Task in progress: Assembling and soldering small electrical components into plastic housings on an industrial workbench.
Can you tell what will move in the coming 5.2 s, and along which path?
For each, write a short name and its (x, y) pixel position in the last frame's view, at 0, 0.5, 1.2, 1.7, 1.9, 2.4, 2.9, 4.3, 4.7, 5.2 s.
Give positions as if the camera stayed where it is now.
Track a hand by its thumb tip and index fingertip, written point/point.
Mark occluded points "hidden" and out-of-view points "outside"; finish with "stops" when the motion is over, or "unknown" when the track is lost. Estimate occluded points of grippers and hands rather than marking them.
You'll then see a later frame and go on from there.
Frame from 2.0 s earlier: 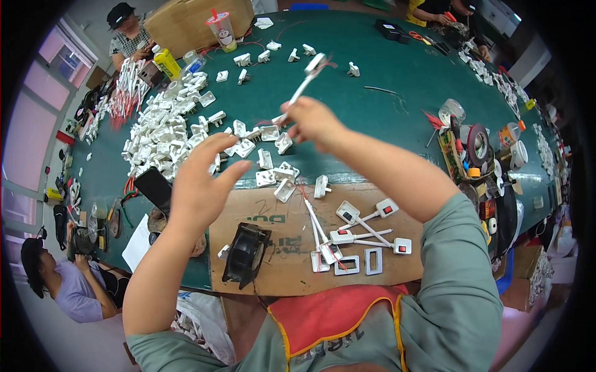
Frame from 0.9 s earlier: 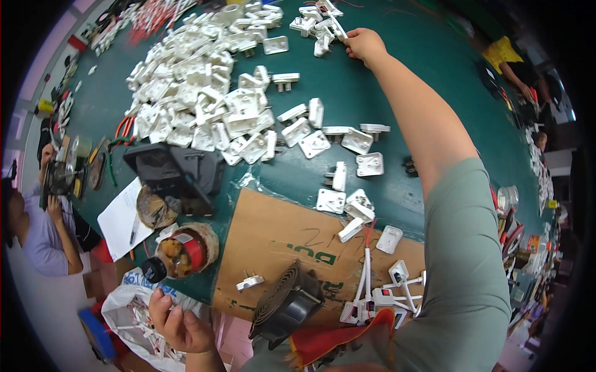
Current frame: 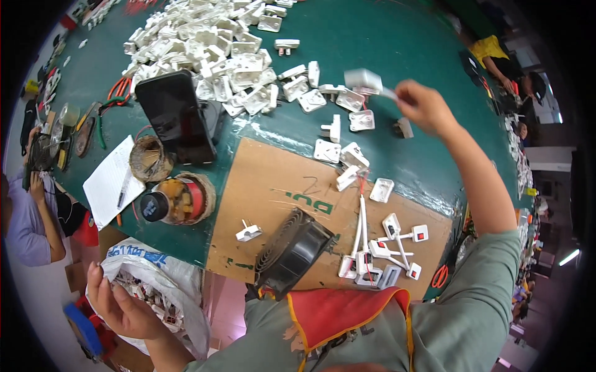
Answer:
white switch housing with stem and red wires: (370, 85) (337, 159) (257, 57) (386, 180) (423, 121) (373, 93) (281, 69) outside (288, 71) (256, 88)
heap of white plastic plug housings: (200, 46) (200, 46) (200, 46) (200, 46) (200, 46) (200, 46) (200, 46) (164, 51) (177, 42) (170, 39)
white plastic plug housing: (382, 190) (382, 190) (382, 190) (378, 174) (376, 127) (356, 118) (269, 111) (254, 116) (254, 116) (234, 93)
left hand: (115, 287)/(105, 276) (117, 284)/(109, 270) (111, 293)/(103, 281) (113, 284)/(106, 267) (111, 292)/(104, 278) (110, 272)/(102, 261) (128, 107)/(123, 93) (145, 108)/(130, 100) (151, 81)/(132, 83) (161, 102)/(146, 66)
right hand: (400, 104)/(398, 96) (369, 143)/(367, 138) (320, 73)/(315, 68) (422, 180)/(420, 173) (431, 158)/(430, 153) (366, 119)/(365, 123) (294, 73)/(292, 79) (244, 21)/(248, 28) (327, 106)/(328, 109) (299, 111)/(304, 116)

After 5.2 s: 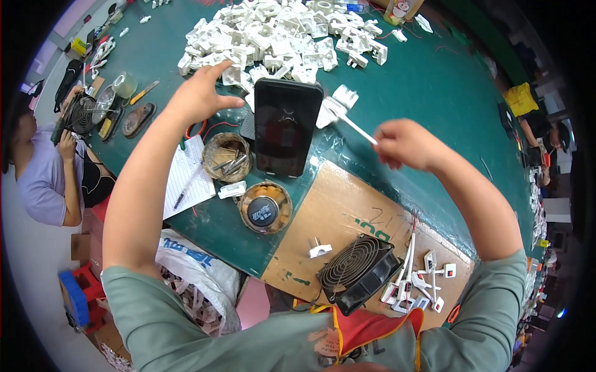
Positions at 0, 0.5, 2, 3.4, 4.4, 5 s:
white switch housing with stem and red wires: (341, 116) (288, 63) (268, 17) (362, 28) (275, 6) (309, 35)
heap of white plastic plug housings: (265, 42) (266, 39) (229, 36) (229, 35) (218, 39) (220, 35)
left hand: (238, 103)/(227, 61) (233, 103)/(232, 52) (234, 80)/(233, 40) (222, 126)/(243, 80) (229, 60)/(231, 40) (265, 82)/(277, 58)
right hand: (378, 148)/(379, 153) (331, 84)/(333, 85) (272, 39)/(275, 37) (377, 48)/(375, 46) (289, 15)/(288, 14) (316, 58)/(315, 57)

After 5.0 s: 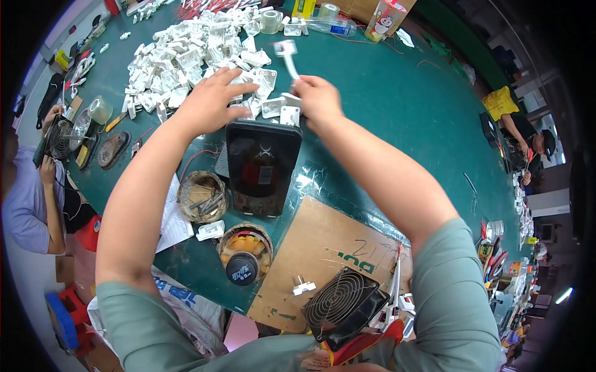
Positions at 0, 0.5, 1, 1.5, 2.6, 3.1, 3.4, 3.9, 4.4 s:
white switch housing with stem and red wires: (288, 58) (309, 61) (245, 61) (306, 47) (402, 301) (367, 283) (387, 259) stops
white switch housing with stem: (417, 286) (417, 286) (417, 286) (417, 286) (417, 286) (417, 286) (412, 280) (424, 315) (424, 287)
heap of white plastic plug housings: (194, 60) (187, 58) (177, 63) (165, 60) (233, 55) stops
left hand: (242, 110)/(253, 84) (246, 112)/(268, 92) (234, 84)/(241, 66) (232, 56)/(226, 34) (396, 361)/(440, 342) (368, 309)/(367, 293) (363, 317)/(361, 304) (420, 327)/(430, 319) (435, 296)/(430, 290)
right hand: (294, 82)/(294, 81) (309, 80)/(306, 79) (246, 81)/(244, 83) (344, 91)/(337, 85) (480, 289)/(477, 271) (422, 304)/(424, 298) (416, 301)/(416, 296) (433, 322)/(437, 318) (470, 307)/(476, 300)

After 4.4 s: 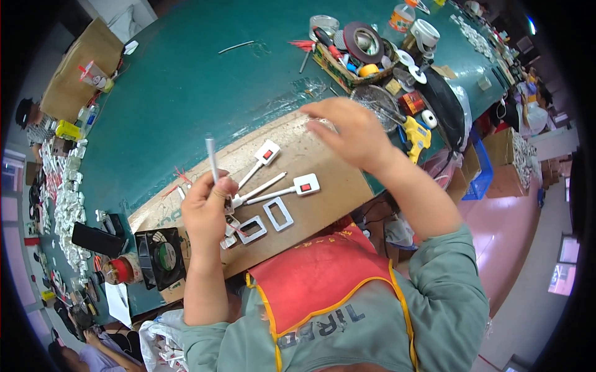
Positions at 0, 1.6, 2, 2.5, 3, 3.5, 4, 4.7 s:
white switch housing with stem: (218, 181) (195, 173) (205, 181) (204, 182) (207, 182) (197, 186) (199, 181) (205, 181)
pair of thin red wires: hidden hidden hidden (249, 46) (167, 138) (150, 151) (182, 95) (166, 99)
left hand: (224, 178)/(226, 176) (183, 161)/(188, 153) (174, 163)/(191, 154) (175, 166)/(187, 159) (192, 165)/(207, 154) (162, 172)/(185, 156) (173, 169)/(186, 156) (197, 169)/(209, 161)
right hand: (310, 126)/(307, 110) (312, 39)/(316, 38) (300, 45)/(301, 43) (256, 44)/(258, 41) (142, 120)/(151, 119) (225, 174)/(227, 172) (202, 134)/(207, 137) (168, 129)/(171, 127)

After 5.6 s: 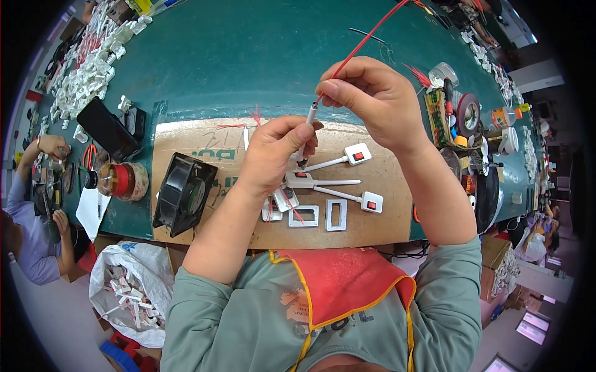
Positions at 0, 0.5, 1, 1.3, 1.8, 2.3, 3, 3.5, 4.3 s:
white switch housing with stem: (303, 147) (304, 148) (304, 150) (303, 154) (303, 159) (303, 157) (301, 158) (301, 160) (268, 124)
pair of thin red wires: (361, 45) (376, 46) (362, 43) (326, 50) (318, 55) (313, 53) (303, 57) (302, 58) (206, 64)
left hand: (307, 126)/(318, 127) (308, 126)/(320, 128) (308, 126)/(320, 128) (308, 125)/(319, 128) (306, 124)/(319, 130) (303, 122)/(318, 129) (296, 117)/(315, 123) (294, 114)/(312, 121) (241, 99)/(250, 97)
right hand: (328, 88)/(325, 80) (327, 100)/(324, 88) (333, 84)/(329, 76) (318, 97)/(315, 94) (315, 65)/(303, 73) (310, 69)/(302, 74) (298, 70)/(296, 80) (290, 75)/(297, 82) (287, 149)/(291, 142)

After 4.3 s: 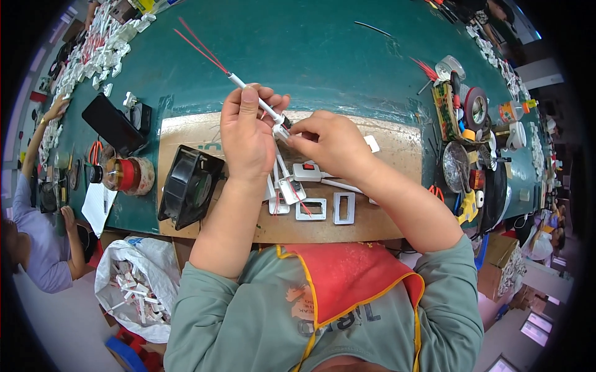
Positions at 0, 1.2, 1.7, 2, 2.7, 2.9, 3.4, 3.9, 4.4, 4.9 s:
white switch housing with stem: (274, 116) (263, 142) (253, 135) (249, 178) (249, 178) (249, 178) hidden hidden hidden hidden
white switch housing with stem: (371, 144) (371, 144) (371, 144) (371, 144) (371, 144) (375, 150) (363, 137) (331, 136) (320, 121) (300, 107)
pair of thin red wires: (210, 58) (246, 63) (242, 120) stops
pair of thin red wires: hidden hidden hidden hidden (410, 61) (406, 56) (420, 33) (405, 47) (387, 62) (345, 63)
left hand: (246, 91)/(255, 89) (258, 97)/(257, 91) (254, 145)/(248, 125) (283, 155)/(280, 139) (325, 164)/(322, 158) (327, 156)/(324, 151) (303, 141)/(306, 129) (309, 124)/(308, 116) (324, 125)/(324, 120) (303, 103)/(305, 94)
right hand: (294, 141)/(298, 134) (310, 184)/(309, 179) (427, 70)/(424, 68) (427, 69)/(426, 70) (427, 67)/(426, 68) (424, 65)/(421, 63) (438, 7)/(435, 11) (414, 33)/(409, 30) (404, 41)/(400, 36) (363, 51)/(354, 46)

